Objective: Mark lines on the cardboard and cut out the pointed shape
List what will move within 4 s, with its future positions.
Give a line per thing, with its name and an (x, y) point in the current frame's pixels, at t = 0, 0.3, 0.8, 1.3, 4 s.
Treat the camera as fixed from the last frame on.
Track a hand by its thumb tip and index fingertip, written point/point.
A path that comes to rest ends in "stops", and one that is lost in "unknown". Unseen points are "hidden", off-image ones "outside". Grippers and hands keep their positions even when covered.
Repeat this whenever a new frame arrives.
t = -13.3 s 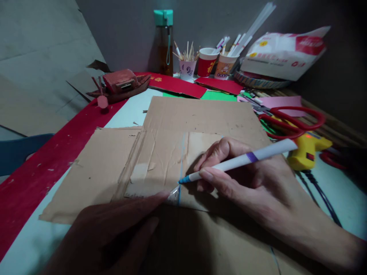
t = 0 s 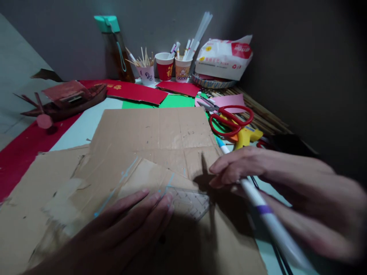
white marker with blue tip: (256, 199) (245, 156) (208, 157) (208, 161) (285, 175)
left hand: (142, 241)/(171, 210) (141, 250)/(172, 220) (142, 249)/(170, 223) (140, 249)/(170, 226) unknown
right hand: (242, 190)/(223, 183) (221, 165)/(213, 173) (188, 169)/(192, 169) (188, 171)/(192, 174) (249, 184)/(255, 187)

